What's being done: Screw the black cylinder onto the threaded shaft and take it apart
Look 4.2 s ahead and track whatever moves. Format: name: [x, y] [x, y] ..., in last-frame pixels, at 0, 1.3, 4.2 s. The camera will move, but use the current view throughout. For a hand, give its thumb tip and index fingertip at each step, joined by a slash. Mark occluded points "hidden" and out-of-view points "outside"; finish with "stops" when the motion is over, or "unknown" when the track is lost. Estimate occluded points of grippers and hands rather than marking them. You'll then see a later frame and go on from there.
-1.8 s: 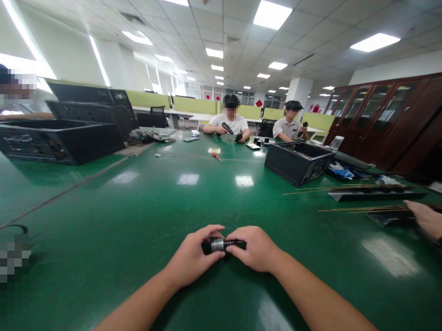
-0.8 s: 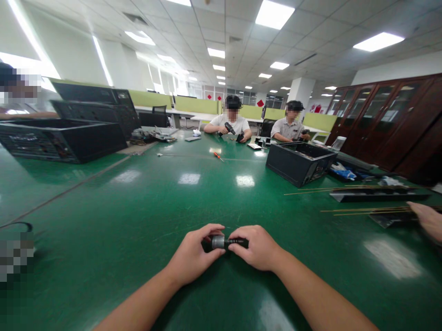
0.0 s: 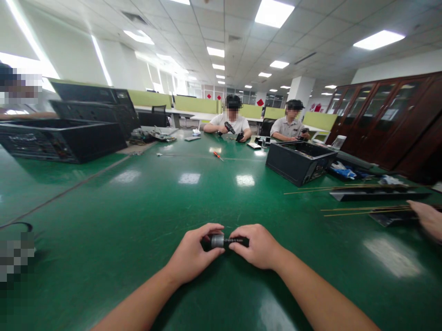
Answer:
threaded shaft with silver collar and black base: [217, 241] [216, 238] outside
left hand: [221, 249]/[225, 229] [219, 246]/[222, 228] [186, 264]/[186, 236]

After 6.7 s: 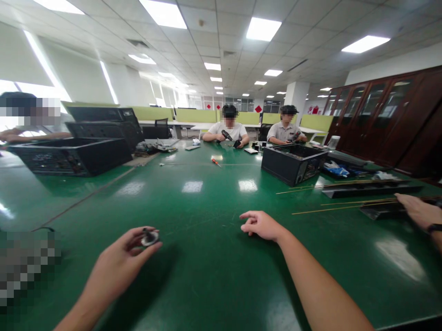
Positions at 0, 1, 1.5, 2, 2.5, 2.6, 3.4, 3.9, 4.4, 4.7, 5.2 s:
threaded shaft with silver collar and black base: [148, 238] [216, 232] [216, 233] [216, 232] [216, 232] [217, 232] [216, 231] stops
small black cylinder: hidden [234, 232] [235, 234] [235, 234] [235, 234] [236, 233] [237, 232] [238, 232] [239, 231] stops
left hand: [173, 240]/[167, 230] [222, 241]/[224, 231] [223, 241]/[225, 232] [222, 241]/[224, 231] [222, 241]/[224, 231] [222, 241]/[224, 231] [222, 240]/[224, 229] stops
right hand: [242, 229]/[239, 219] [229, 239]/[224, 232] [227, 239]/[224, 236] [228, 238]/[226, 237] [228, 238]/[227, 236] [228, 237]/[227, 237] [230, 237]/[229, 235] [231, 236]/[230, 235] [233, 235]/[231, 234] stops

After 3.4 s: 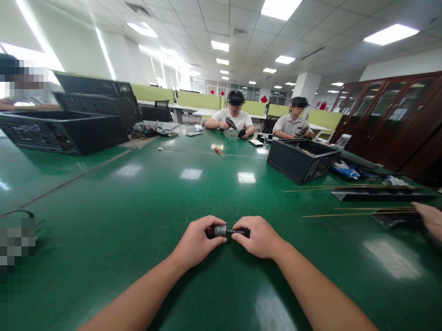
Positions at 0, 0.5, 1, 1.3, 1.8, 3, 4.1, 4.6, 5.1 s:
threaded shaft with silver collar and black base: [220, 231] [220, 231] [219, 230] [219, 230] [219, 228] [218, 228] [121, 245] [83, 272] [0, 330]
small black cylinder: [242, 232] [243, 232] [244, 230] [245, 230] [248, 229] [252, 227] hidden hidden [238, 257]
left hand: [224, 239]/[227, 227] [224, 239]/[226, 227] [224, 238]/[225, 226] [224, 237]/[225, 225] [223, 236]/[225, 225] [223, 236]/[224, 224] [140, 249]/[134, 236] unknown
right hand: [234, 236]/[233, 235] [235, 236]/[234, 234] [237, 235]/[235, 233] [238, 234]/[236, 233] [240, 233]/[238, 232] [244, 232]/[243, 231] [253, 213]/[265, 227] [250, 217]/[258, 227] [239, 265]/[235, 258]

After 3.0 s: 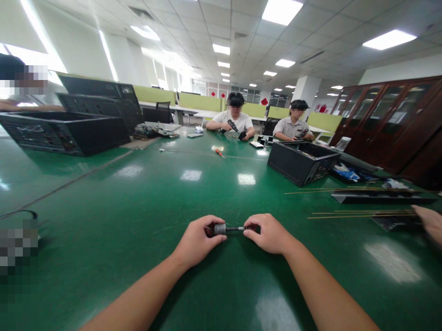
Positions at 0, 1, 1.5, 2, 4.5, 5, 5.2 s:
threaded shaft with silver collar and black base: [220, 229] [125, 245] [89, 270] [12, 325] [82, 245] [213, 222] [213, 235]
small black cylinder: [253, 228] hidden hidden [240, 258] hidden hidden hidden
left hand: [224, 237]/[225, 225] [143, 249]/[137, 236] unknown
right hand: [246, 233]/[244, 232] [254, 214]/[266, 228] [251, 218]/[259, 228] [240, 266]/[236, 259] [240, 248]/[233, 239] [242, 237]/[239, 216] [237, 244]/[233, 214]

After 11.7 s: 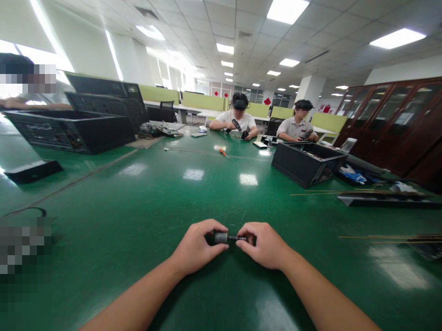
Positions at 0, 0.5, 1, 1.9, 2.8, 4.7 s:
threaded shaft with silver collar and black base: [220, 237] [220, 237] [219, 237] [218, 235] [214, 229] [27, 309]
small black cylinder: [247, 239] [248, 238] [248, 237] [250, 235] [258, 228] [237, 283]
left hand: [226, 246]/[227, 234] [225, 245]/[227, 234] [224, 244]/[226, 233] [224, 242]/[225, 231] [221, 235]/[221, 221] [208, 295]/[218, 265]
right hand: [239, 245]/[239, 242] [240, 244]/[240, 242] [242, 242]/[241, 240] [243, 241]/[242, 239] [251, 232]/[250, 231] [242, 298]/[230, 282]

